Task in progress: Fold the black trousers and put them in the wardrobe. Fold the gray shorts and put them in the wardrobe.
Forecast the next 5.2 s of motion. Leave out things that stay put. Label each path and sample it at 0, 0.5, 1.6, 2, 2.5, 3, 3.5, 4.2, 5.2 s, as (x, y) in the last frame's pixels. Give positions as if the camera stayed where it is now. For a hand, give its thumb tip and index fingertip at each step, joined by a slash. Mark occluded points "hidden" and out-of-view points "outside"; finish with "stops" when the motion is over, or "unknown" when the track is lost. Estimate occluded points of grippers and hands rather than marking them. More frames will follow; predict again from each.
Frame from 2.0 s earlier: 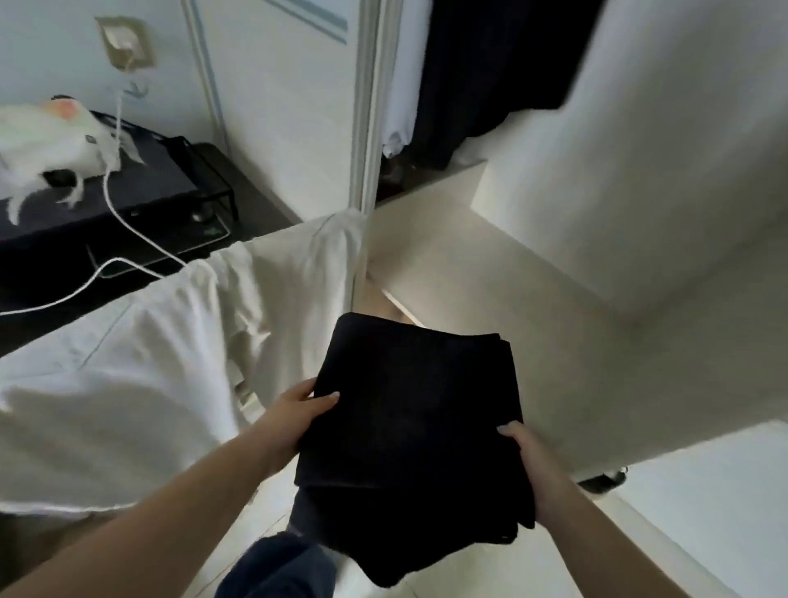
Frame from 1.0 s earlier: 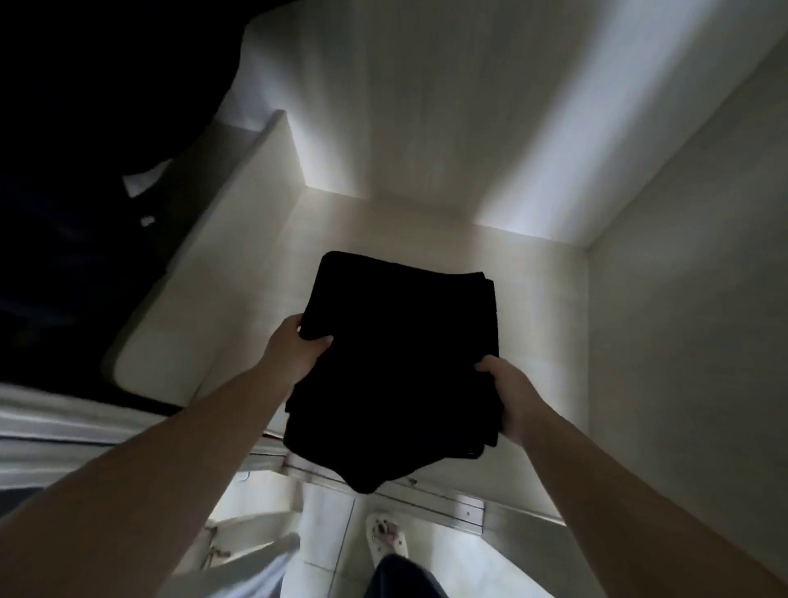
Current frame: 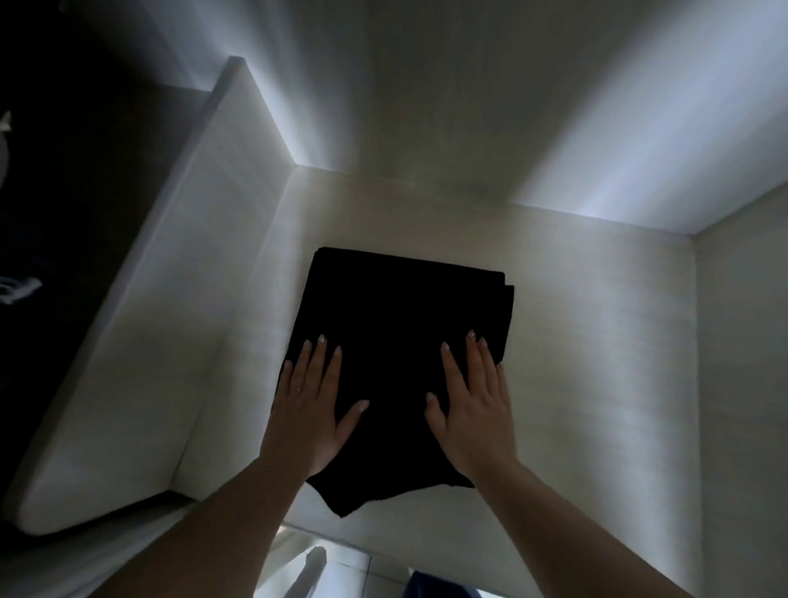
folded black trousers: (394, 370) (350, 260) (353, 248) (353, 248) (353, 248) hidden hidden hidden hidden
left hand: (362, 397)/(334, 344) (322, 286)/(303, 259) (322, 263)/(324, 248) (251, 403)/(254, 398) unknown
right hand: (433, 390)/(448, 345) (385, 283)/(403, 246) (414, 264)/(407, 241) (341, 384)/(299, 367) unknown

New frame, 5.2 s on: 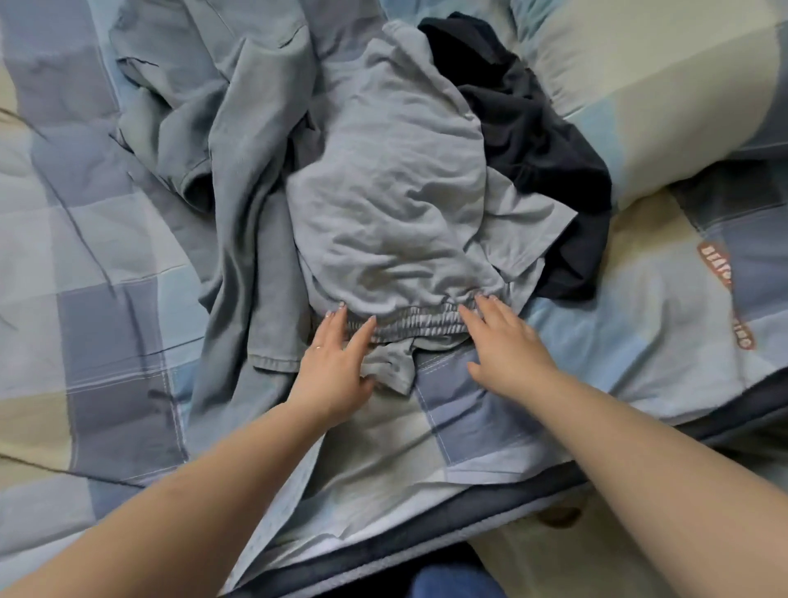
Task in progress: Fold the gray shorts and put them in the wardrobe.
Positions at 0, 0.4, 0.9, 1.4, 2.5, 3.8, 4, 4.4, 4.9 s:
heather gray sweat shorts: (388, 203) (389, 212) (377, 162) hidden hidden hidden outside outside outside
left hand: (372, 371)/(367, 313) (359, 339)/(364, 298) (192, 166)/(237, 134) unknown
right hand: (468, 356)/(462, 297) (467, 318)/(455, 303) (558, 150)/(523, 113) unknown

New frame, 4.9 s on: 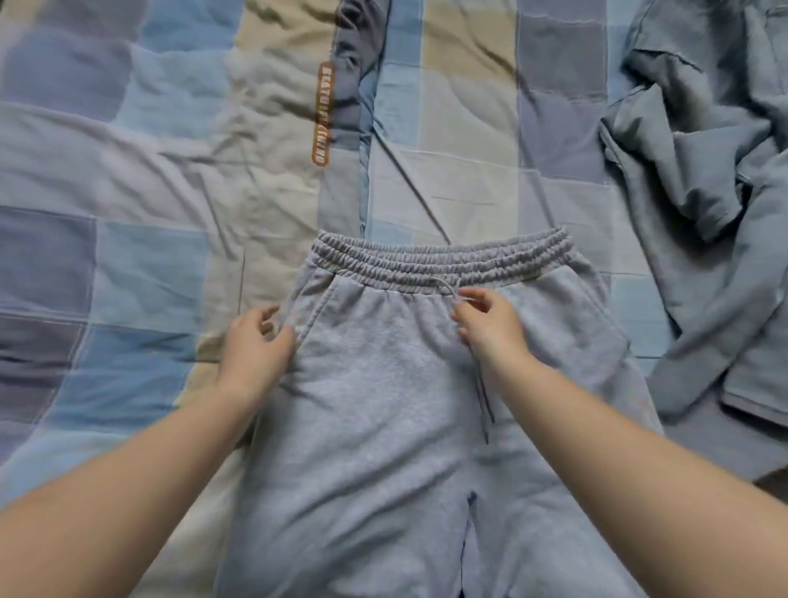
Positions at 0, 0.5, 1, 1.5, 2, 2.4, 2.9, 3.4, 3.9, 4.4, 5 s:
heather gray sweat shorts: (437, 425) (453, 407) (493, 453) (536, 426) (528, 404) (526, 395) (531, 395) (529, 399) (527, 397) (526, 399) (526, 403)
left hand: (297, 326)/(277, 310) (285, 469)/(276, 406) (452, 576)/(439, 480) (711, 569)/(680, 469) (498, 562)/(469, 535) (481, 592)/outside outside outside outside outside outside
right hand: (452, 304)/(454, 292) (257, 359)/(268, 298) (388, 326)/(392, 283) (595, 328)/(617, 271) (655, 542)/(650, 524) (668, 594)/outside (695, 597)/outside outside outside (711, 597)/outside outside

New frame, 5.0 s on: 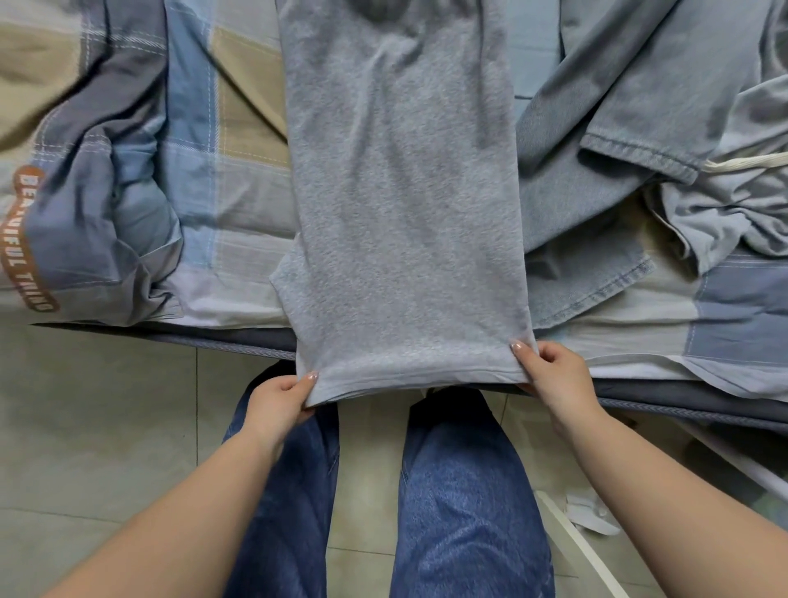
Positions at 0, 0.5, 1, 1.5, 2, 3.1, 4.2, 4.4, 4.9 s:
heather gray sweat shorts: (406, 173) (400, 127) (377, 8) (375, 17) (346, 166) (357, 215) (393, 241) (545, 349) hidden
left hand: (317, 372)/(324, 389) (254, 225)/(256, 224) outside (305, 148)/(303, 142) (236, 268)/(236, 270) (298, 164)/(252, 107) (309, 206)/(213, 83) (271, 229)/outside unknown
right hand: (510, 338)/(513, 357) (536, 193)/(536, 174) outside (479, 131)/(487, 117) (442, 278)/(456, 279) (444, 206)/(481, 150) (495, 252)/(495, 205) unknown

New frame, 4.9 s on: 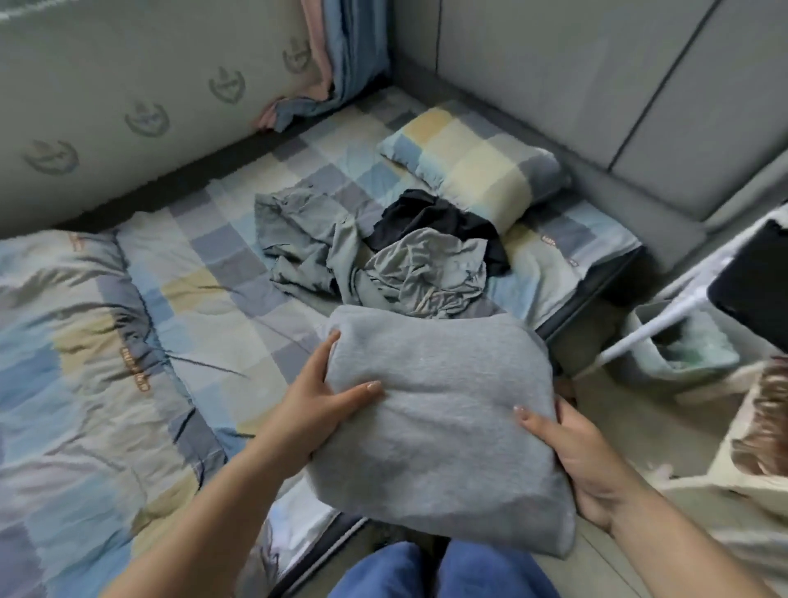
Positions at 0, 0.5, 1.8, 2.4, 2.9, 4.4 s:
heather gray sweat shorts: (441, 425) outside hidden hidden hidden hidden
left hand: (379, 386)/(344, 324) outside/(693, 480) unknown
right hand: (513, 416)/(502, 390) outside unknown

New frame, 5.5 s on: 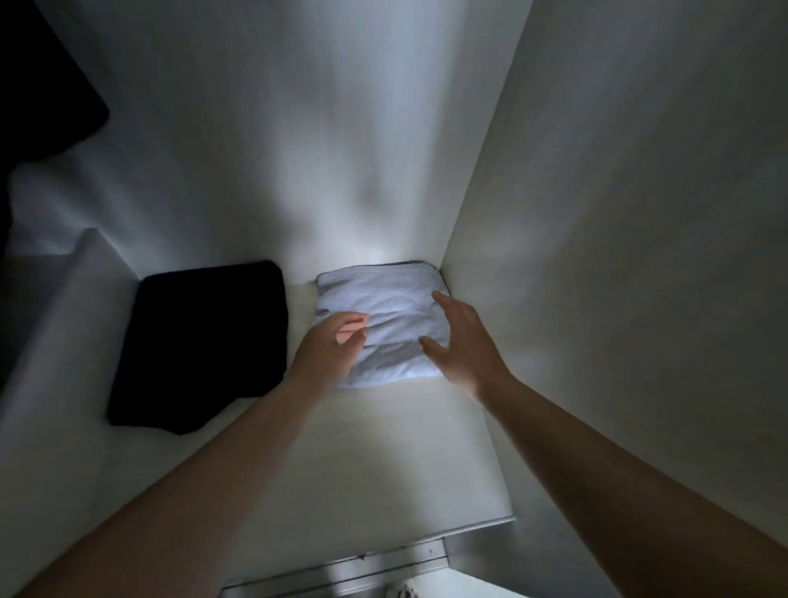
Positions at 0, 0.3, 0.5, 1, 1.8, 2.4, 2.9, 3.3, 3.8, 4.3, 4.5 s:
left hand: (363, 332)/(369, 322) (320, 347)/(324, 329) (227, 402)/(231, 380) unknown
right hand: (418, 336)/(434, 290) (411, 354)/(432, 300) (381, 384)/(389, 312) unknown

